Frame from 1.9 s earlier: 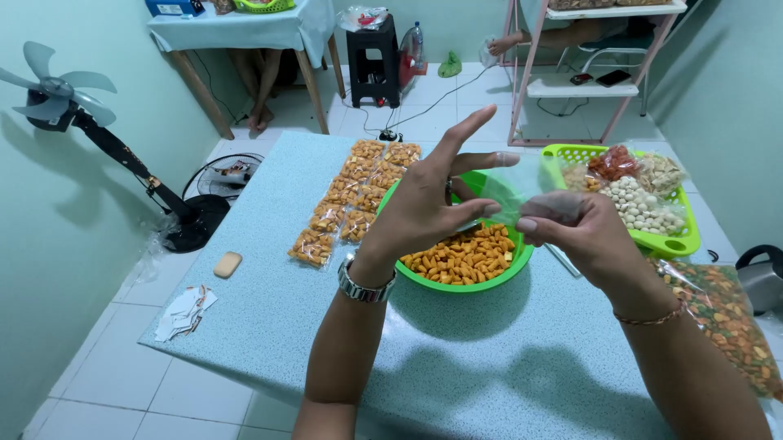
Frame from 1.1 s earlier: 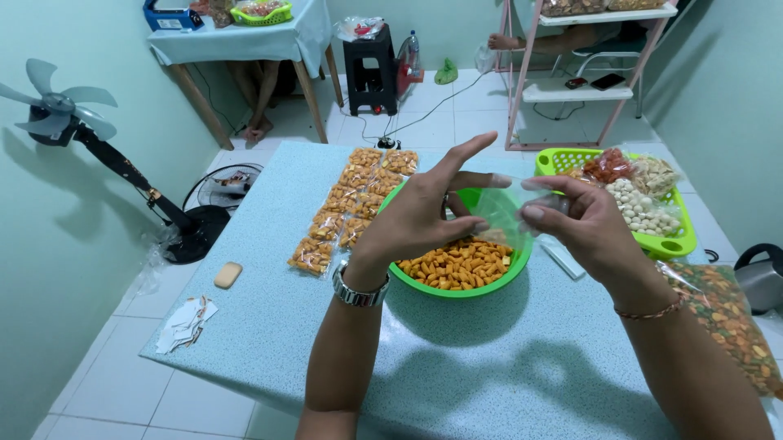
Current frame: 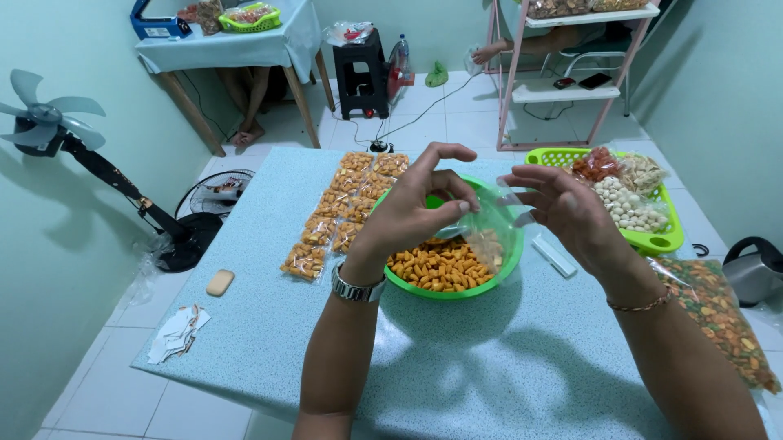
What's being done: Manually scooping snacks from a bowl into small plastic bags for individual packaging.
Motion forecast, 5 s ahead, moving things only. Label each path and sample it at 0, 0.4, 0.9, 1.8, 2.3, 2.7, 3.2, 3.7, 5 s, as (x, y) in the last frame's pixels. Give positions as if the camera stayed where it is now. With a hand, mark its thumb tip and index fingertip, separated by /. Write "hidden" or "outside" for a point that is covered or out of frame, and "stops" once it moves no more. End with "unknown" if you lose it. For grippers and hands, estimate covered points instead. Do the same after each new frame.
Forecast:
small clear plastic bag: (488, 232) (491, 279) (501, 278) (496, 284) (487, 289) (482, 260) (515, 173) (501, 191) (502, 209)
left hand: (466, 210)/(478, 153) (483, 233)/(503, 189) (493, 244)/(522, 196) (478, 260)/(510, 186) (487, 253)/(519, 207) (489, 214)/(505, 162) (489, 196)/(488, 201) (484, 215)/(490, 199) (486, 208)/(495, 195)
right hand: (555, 200)/(512, 171) (514, 255)/(492, 238) (522, 265)/(525, 249) (520, 289)/(508, 257) (522, 292)/(506, 273) (522, 251)/(518, 243) (543, 200)/(541, 184) (544, 185)/(529, 188) (541, 211)/(511, 187)

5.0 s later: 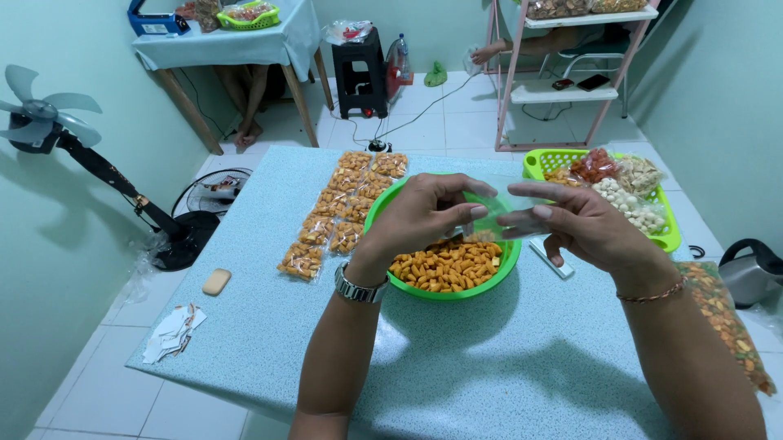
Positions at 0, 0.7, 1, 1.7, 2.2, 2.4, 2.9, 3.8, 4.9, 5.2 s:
small clear plastic bag: (499, 211) (500, 210) (507, 208) (503, 200) (488, 177) (490, 175) (497, 173) (494, 193) stops
left hand: (483, 211)/(493, 197) (483, 212)/(492, 193) (484, 198)/(490, 206) (478, 186)/(482, 196) (470, 184)/(470, 199) (468, 187)/(469, 192) (471, 187)/(473, 187) (481, 189)/(480, 186) (480, 199)/(483, 184) (468, 191)/(470, 182)
right hand: (539, 213)/(509, 190) (547, 212)/(512, 190) (565, 196)/(512, 205) (522, 238)/(510, 204) (523, 220)/(524, 168) (527, 221)/(526, 172) (524, 204)/(543, 155) (536, 192)/(526, 186) (538, 192)/(531, 186) (532, 214)/(523, 189)

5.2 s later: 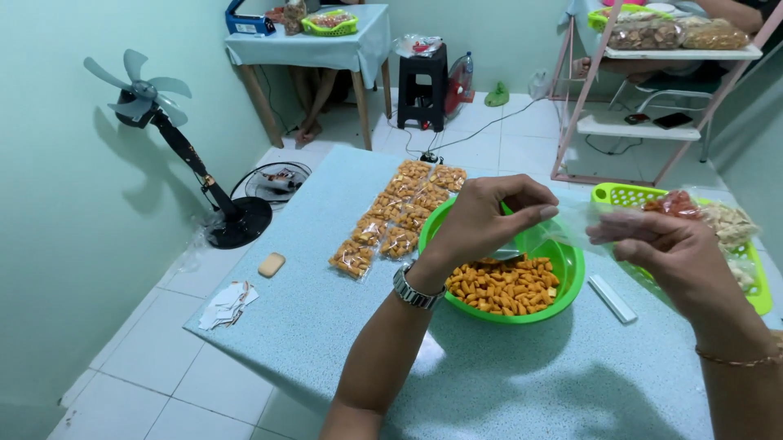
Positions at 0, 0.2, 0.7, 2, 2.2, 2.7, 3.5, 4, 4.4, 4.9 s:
small clear plastic bag: (575, 225) (577, 220) (578, 204) (592, 236) (591, 236) (576, 226) (590, 241) (576, 232) (582, 220) (576, 227)
left hand: (554, 216)/(556, 207) (561, 209)/(561, 204) (558, 209)/(560, 209) (564, 224)/(566, 221) (567, 218)/(566, 230) (556, 203)/(532, 189) (568, 246)/(580, 234) (560, 241)/(585, 237) (582, 252)/(574, 255) (550, 250)/(567, 238)
right hand: (614, 250)/(604, 222) (600, 252)/(593, 222) (600, 264)/(610, 199) (635, 228)/(627, 215) (627, 234)/(625, 217) (617, 228)/(626, 214) (582, 244)/(594, 240) (585, 250)/(578, 236) (588, 252)/(581, 231) (577, 247)/(575, 237)

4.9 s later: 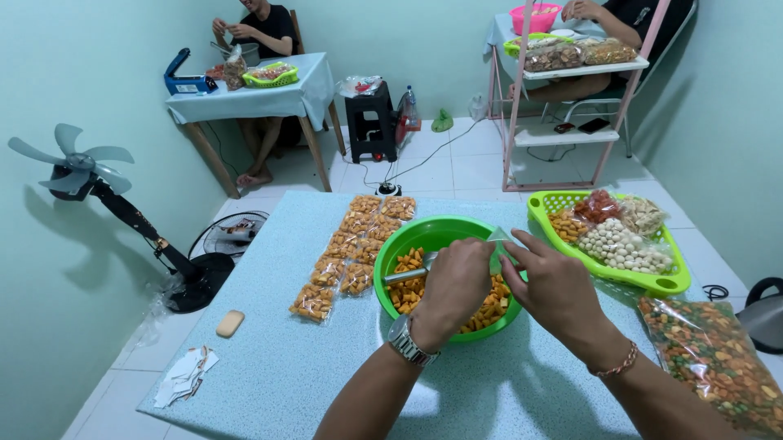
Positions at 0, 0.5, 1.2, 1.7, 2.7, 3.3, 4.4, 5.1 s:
small clear plastic bag: (500, 240) (497, 242) (501, 260) (490, 246) (491, 261) (490, 263) (496, 253) (489, 256)
metal scoop: (425, 266) (425, 266) (425, 266) (425, 266) (425, 266) (425, 266) (425, 266) (453, 264)
left hand: (482, 265)/(496, 251) (484, 265)/(502, 257) (488, 273)/(491, 275) (469, 257)/(492, 233) (500, 274)/(497, 263) (483, 280)/(492, 254) (468, 251)/(480, 236) (453, 294)/(434, 270)
right hand: (504, 258)/(502, 248) (506, 255)/(497, 249) (506, 269)/(493, 256) (488, 285)/(493, 209) (483, 284)/(483, 229) (482, 289)/(481, 231) (482, 274)/(486, 229) (480, 271)/(483, 234)

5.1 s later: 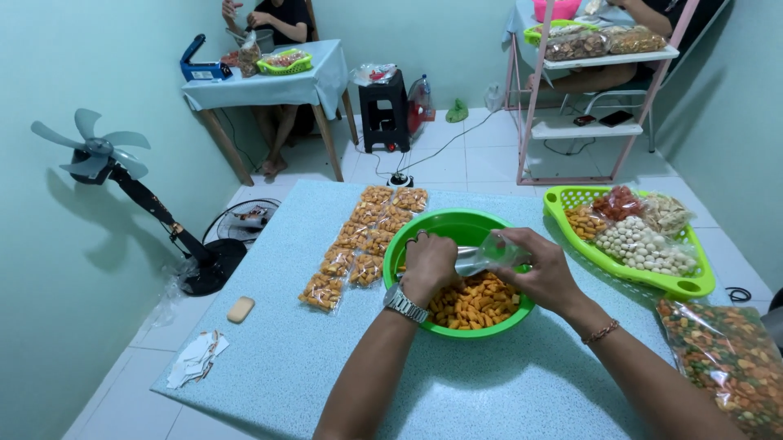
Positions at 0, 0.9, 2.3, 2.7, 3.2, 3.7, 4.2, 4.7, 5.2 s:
small clear plastic bag: (500, 253) (500, 260) (504, 249) (510, 246) (506, 241) (511, 239) (516, 244) (526, 238) (522, 243)
metal scoop: (462, 260) (436, 244) (439, 235) (454, 232) (399, 222) (414, 228) (414, 245) (429, 230) (441, 244)
left hand: (462, 290)/(444, 264) (424, 288)/(419, 222) (425, 266)/(453, 214) (430, 255)/(468, 214) (409, 249)/(422, 225) (438, 254)/(432, 239) (437, 270)/(430, 260) (454, 252)/(457, 233) (459, 266)/(471, 242)
right hand: (491, 268)/(495, 230) (493, 274)/(485, 236) (485, 274)/(488, 229) (486, 272)/(491, 229) (491, 262)/(503, 222) (498, 247)/(513, 216) (500, 260)/(507, 219) (515, 249)/(507, 223) (513, 266)/(509, 224)

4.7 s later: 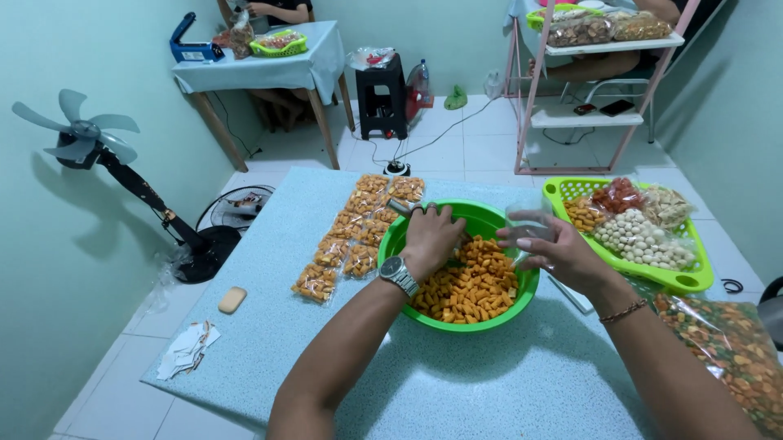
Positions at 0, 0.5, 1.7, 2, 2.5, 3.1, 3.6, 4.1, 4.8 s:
small clear plastic bag: (526, 232) (522, 237) (505, 238) (491, 235) (496, 233) (504, 231) (513, 248) (498, 266) (500, 280)
metal scoop: (427, 225) (439, 239) (437, 234) (436, 247) (456, 250) (468, 255) (434, 235) (429, 230) (442, 240)
left hand: (452, 245)/(456, 226) (457, 260)/(470, 235) (455, 245)/(466, 235) (455, 265)/(471, 243) (444, 267)/(471, 233) (455, 273)/(478, 238) (408, 258)/(441, 211) (401, 258)/(441, 198) (412, 260)/(472, 228)
right hand: (515, 245)/(507, 216) (512, 261)/(509, 217) (494, 256)/(493, 224) (478, 243)/(478, 228) (487, 238)/(484, 228) (491, 231)/(486, 210) (527, 204)/(488, 228) (506, 232)/(475, 247) (496, 255)/(471, 263)

